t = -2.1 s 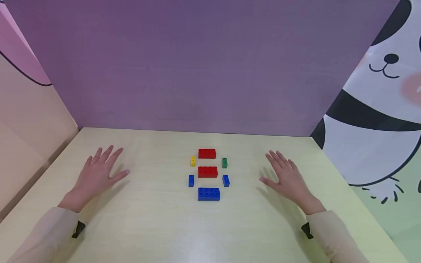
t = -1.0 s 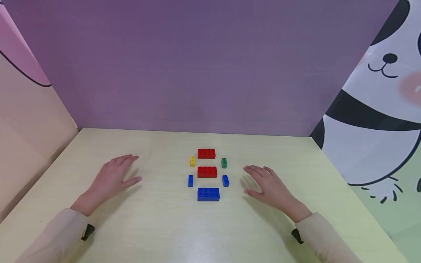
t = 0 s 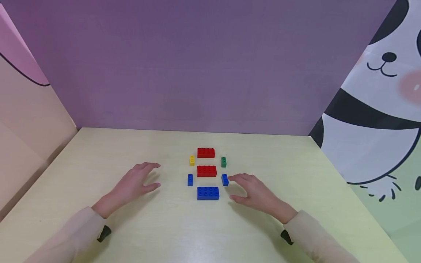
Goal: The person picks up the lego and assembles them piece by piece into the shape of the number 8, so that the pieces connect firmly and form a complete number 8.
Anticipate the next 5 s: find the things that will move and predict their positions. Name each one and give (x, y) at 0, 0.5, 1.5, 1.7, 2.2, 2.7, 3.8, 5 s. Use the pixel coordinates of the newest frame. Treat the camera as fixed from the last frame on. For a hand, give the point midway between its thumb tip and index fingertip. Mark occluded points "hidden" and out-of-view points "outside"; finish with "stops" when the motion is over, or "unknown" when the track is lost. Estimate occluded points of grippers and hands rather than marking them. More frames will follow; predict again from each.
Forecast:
small blue lego brick: (190, 180) (190, 180) (190, 180) (190, 180) (190, 180) (191, 179) (192, 179) (199, 186)
left hand: (170, 174) (181, 175) (196, 175) (198, 175) (200, 178) (199, 178) (201, 178) (208, 185)
right hand: (237, 186) (230, 188) (223, 190) stops

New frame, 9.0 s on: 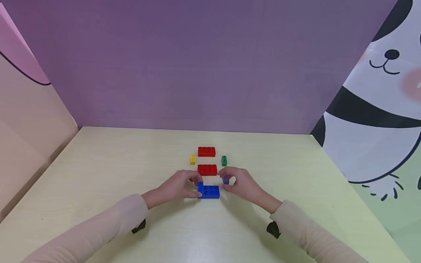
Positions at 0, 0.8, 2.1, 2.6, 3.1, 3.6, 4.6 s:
small blue lego brick: (226, 180) (226, 180) (225, 178) (225, 178) (223, 177) (219, 183) (217, 187)
right hand: (227, 180) (232, 172) (232, 177) (233, 176) (230, 176) (227, 182) (225, 186)

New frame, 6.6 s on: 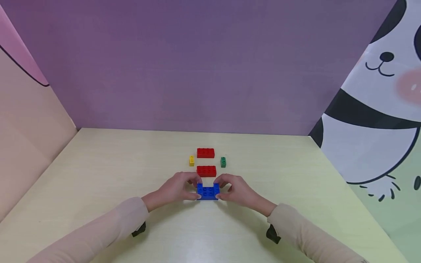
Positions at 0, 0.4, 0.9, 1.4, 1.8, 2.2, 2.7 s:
left hand: (210, 189) (209, 189) (209, 189) (208, 189) (209, 184) (208, 173) (208, 169)

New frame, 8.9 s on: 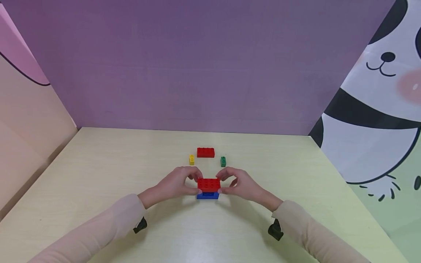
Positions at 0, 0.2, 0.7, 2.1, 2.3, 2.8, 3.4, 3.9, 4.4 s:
left hand: (210, 184) (210, 184) (210, 185) (210, 183) (210, 184) (210, 183) (202, 174) (199, 165) (199, 157)

